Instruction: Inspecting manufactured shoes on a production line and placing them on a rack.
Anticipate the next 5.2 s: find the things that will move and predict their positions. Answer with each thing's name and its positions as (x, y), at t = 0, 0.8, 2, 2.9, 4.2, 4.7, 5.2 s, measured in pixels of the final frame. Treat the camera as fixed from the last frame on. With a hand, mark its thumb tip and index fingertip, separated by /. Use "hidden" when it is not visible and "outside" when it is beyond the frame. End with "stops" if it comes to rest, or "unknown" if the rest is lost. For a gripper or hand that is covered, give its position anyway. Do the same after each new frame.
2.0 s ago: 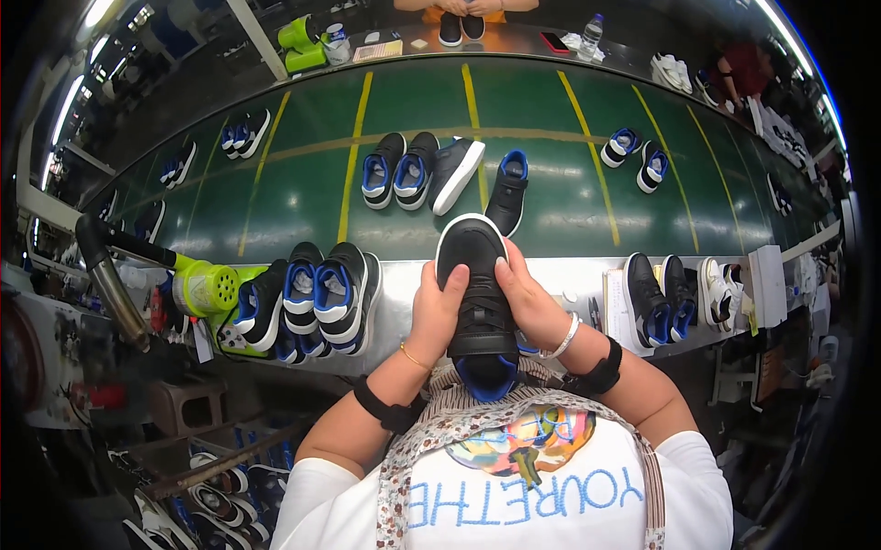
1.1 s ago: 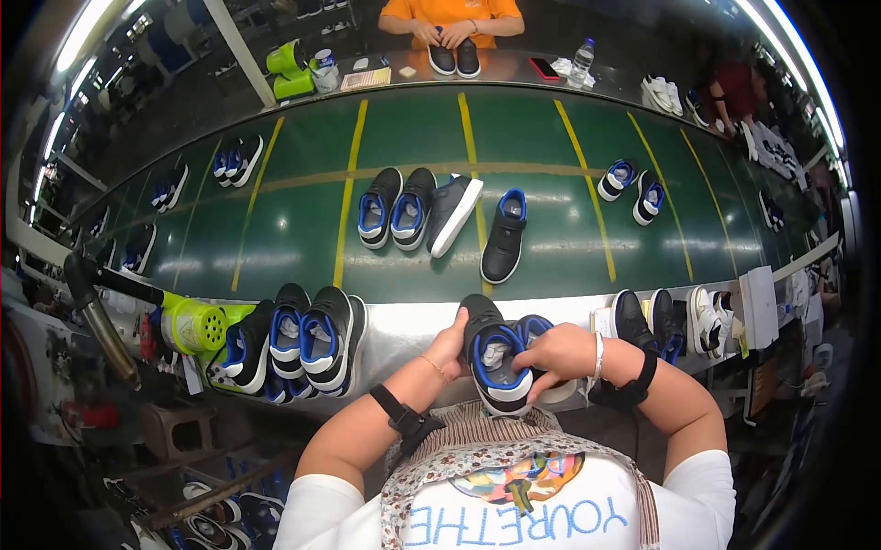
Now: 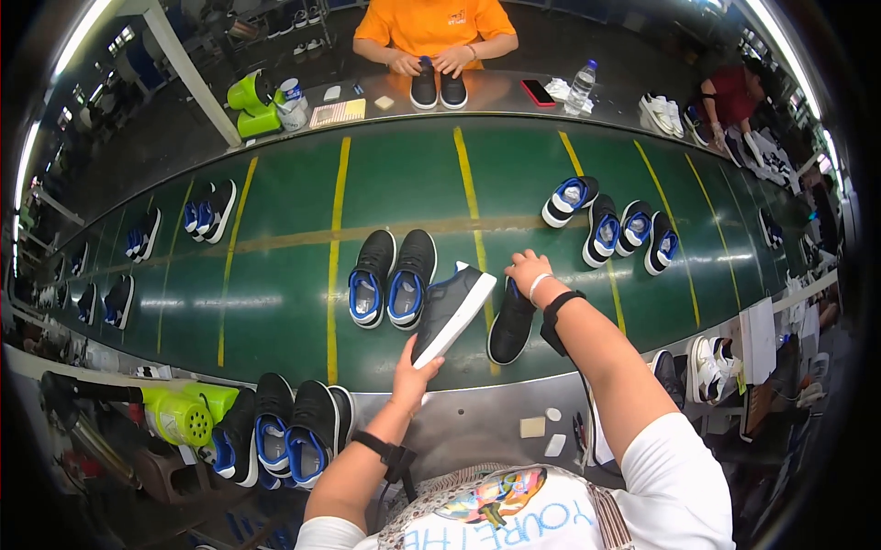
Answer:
black sneaker with blue lining: (452, 315) (435, 429) (412, 459) (448, 439) outside hidden hidden
black sneaker with blue lining: (513, 316) (447, 486) (340, 448) (415, 440) outside hidden hidden
left hand: (440, 360)/(418, 337) (395, 448)/(398, 426) (327, 458)/(357, 439) (392, 440)/(386, 431) outside unknown
right hand: (520, 279)/(509, 269) (507, 438)/(498, 430) (423, 536)/(411, 520) (464, 468)/(444, 458) (425, 495)/(417, 489) (360, 528)/(355, 522) (369, 528)/(367, 524)

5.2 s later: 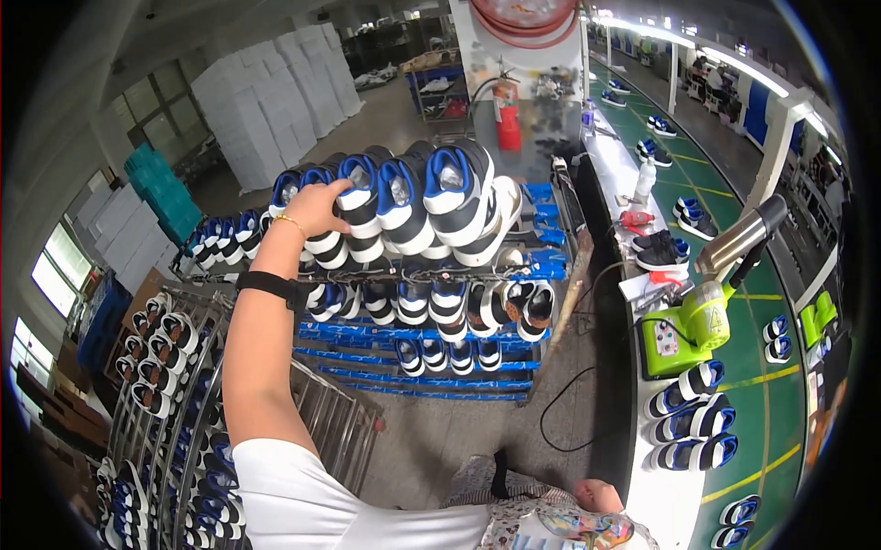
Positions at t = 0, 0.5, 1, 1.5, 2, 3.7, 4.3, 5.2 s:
black sneaker with blue lining: (741, 510) (741, 510) (741, 510) (741, 510) (726, 516) (667, 518) (738, 533) (744, 532)
black sneaker with blue lining: (731, 536) (731, 536) (731, 536) (731, 536) outside (666, 549) hidden hidden
left hand: (347, 228)/(350, 186) (589, 410)/(599, 394) (700, 510)/(709, 503) (719, 518)/(729, 502) (703, 511)/(721, 493) (639, 520)/(653, 508) (715, 534)/(715, 541) (712, 537)/(727, 528)
right hand: (579, 493)/(578, 490) (606, 530)/(609, 523) outside outside outside outside outside unknown

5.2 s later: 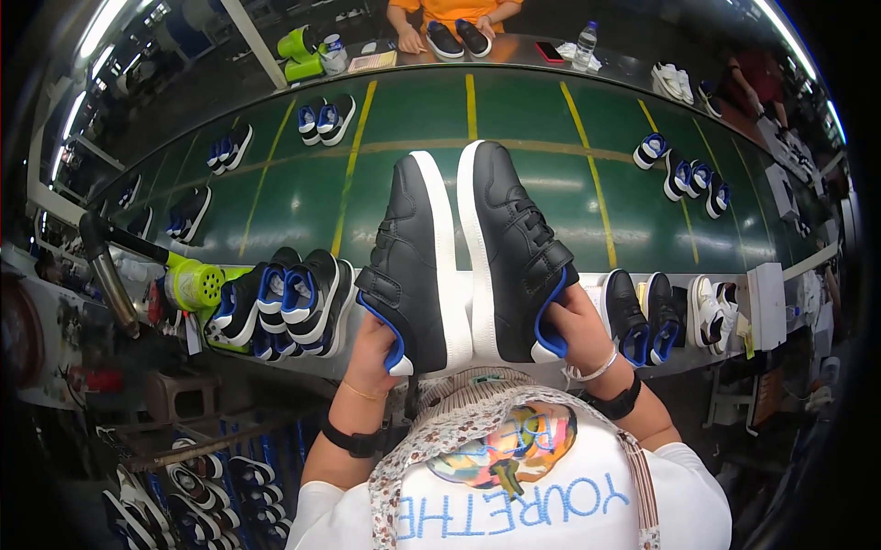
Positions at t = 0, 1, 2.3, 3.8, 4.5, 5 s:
black sneaker with blue lining: (413, 264) (437, 259) (427, 261) (433, 294) (425, 299) (423, 294)
black sneaker with blue lining: (516, 253) (538, 247) (531, 257) (530, 285) (523, 292) (521, 286)
left hand: (407, 320)/(412, 277) (430, 327)/(435, 276) (417, 314)/(428, 276) (381, 292)/(452, 288) (362, 314)/(416, 287) (366, 317)/(394, 277)
right hand: (538, 312)/(534, 259) (545, 307)/(535, 270) (539, 316)/(521, 280) (580, 288)/(499, 287) (571, 307)/(523, 275) (562, 309)/(537, 265)

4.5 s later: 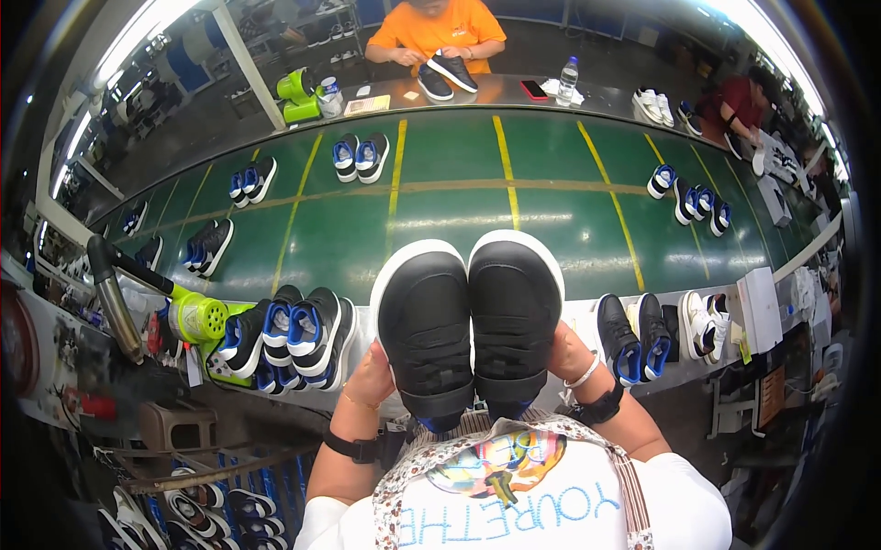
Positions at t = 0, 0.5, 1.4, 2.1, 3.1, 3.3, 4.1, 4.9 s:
black sneaker with blue lining: (424, 330) (422, 326) (409, 366) (395, 374) (395, 374) (395, 374) (395, 374) (434, 312)
black sneaker with blue lining: (515, 320) (512, 314) (496, 324) (473, 353) (460, 361) (452, 365) (505, 320) (523, 302)
left hand: (366, 345)/(415, 320) (369, 347)/(395, 311) (407, 340)/(383, 311) (471, 308)/(458, 276) (405, 288)/(420, 272) (416, 294)/(428, 282) (377, 318)/(378, 329) (395, 284)/(426, 287)
right hand: (560, 332)/(515, 306) (551, 333)/(528, 295) (534, 308)/(512, 296) (509, 343)/(480, 316) (515, 352)/(471, 335) (506, 352)/(466, 333) (535, 299)/(513, 299) (550, 284)/(530, 274)

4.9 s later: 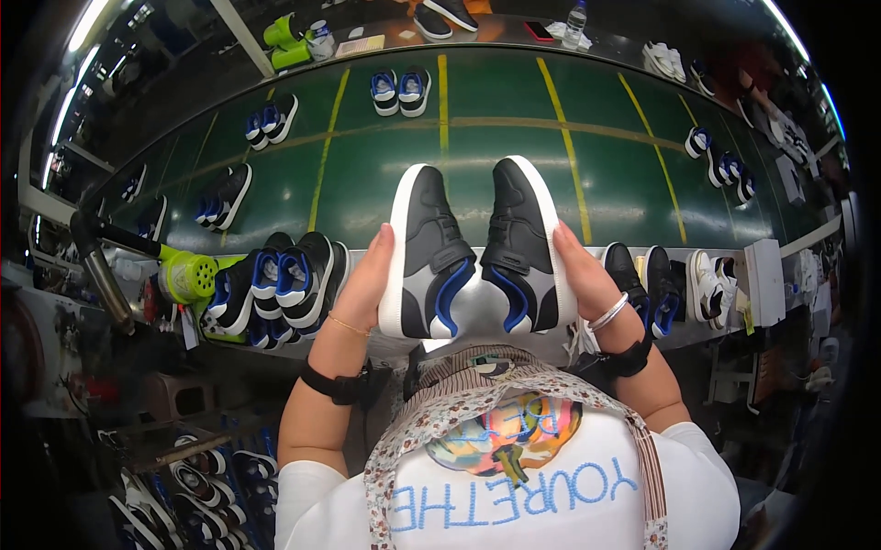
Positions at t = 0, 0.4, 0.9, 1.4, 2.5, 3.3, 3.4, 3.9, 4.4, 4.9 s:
black sneaker with blue lining: (427, 253) (426, 250) (443, 244) (442, 251) (397, 251) (365, 254) (360, 253) (371, 293) (281, 296) (281, 296)
black sneaker with blue lining: (526, 245) (532, 246) (519, 242) (518, 245) (480, 245) (447, 250) (442, 249) (432, 270) (417, 276) (418, 259)
black sneaker with blue lining: (233, 293) (233, 293) (233, 293) (233, 293) (233, 293) (233, 293) (233, 293) (233, 293) (196, 300) (200, 294)
left hand: (387, 223)/(422, 227) (395, 224)/(441, 221) (427, 239)/(451, 227) (428, 236)/(456, 228) (389, 241)/(431, 235) (369, 244)/(409, 239) (365, 243)/(405, 238) (361, 284)/(382, 284) (212, 285)/(208, 286) (232, 270)/(227, 272)
right hand: (556, 227)/(535, 215) (566, 219)/(525, 220) (540, 230)/(498, 220) (539, 230)/(501, 218) (520, 232)/(478, 223) (500, 232)/(457, 223) (498, 231)/(454, 223) (495, 244)/(469, 247) stops

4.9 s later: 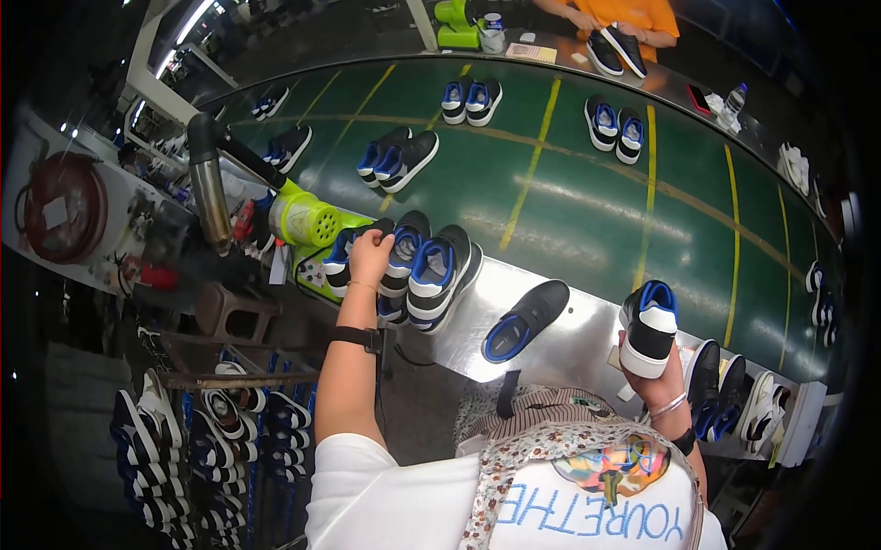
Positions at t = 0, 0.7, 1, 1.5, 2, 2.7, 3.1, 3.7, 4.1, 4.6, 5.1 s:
black sneaker with blue lining: (648, 327) (582, 275) (546, 272) (578, 369) (603, 353) (649, 380) stops
black sneaker with blue lining: (355, 252) (358, 257) (352, 245) (356, 184) (499, 207) (508, 286) (548, 304) (570, 331) (577, 338) (576, 344) (576, 349)
small black thread snips: hidden hidden hidden hidden (651, 382) (651, 382) (661, 359) (657, 342) (654, 339) (655, 342) hidden
left hand: (393, 237)/(381, 235) (329, 246)/(336, 257) (326, 252)/(334, 244) (371, 252)/(347, 201) (508, 285)/(481, 214) (505, 318)/(494, 284) (534, 347)/(534, 294) (546, 392)/(563, 318) (555, 398)/(562, 323) unknown
right hand: (663, 321)/(648, 318) (656, 315)/(640, 314) (646, 312)/(635, 312) (634, 318)/(603, 320) (602, 340)/(587, 347) (654, 377)/(663, 366) (655, 367)/(659, 361) (640, 353)/(651, 324) (639, 353)/(653, 326) (639, 353)/(650, 333) (647, 360)/(658, 347)

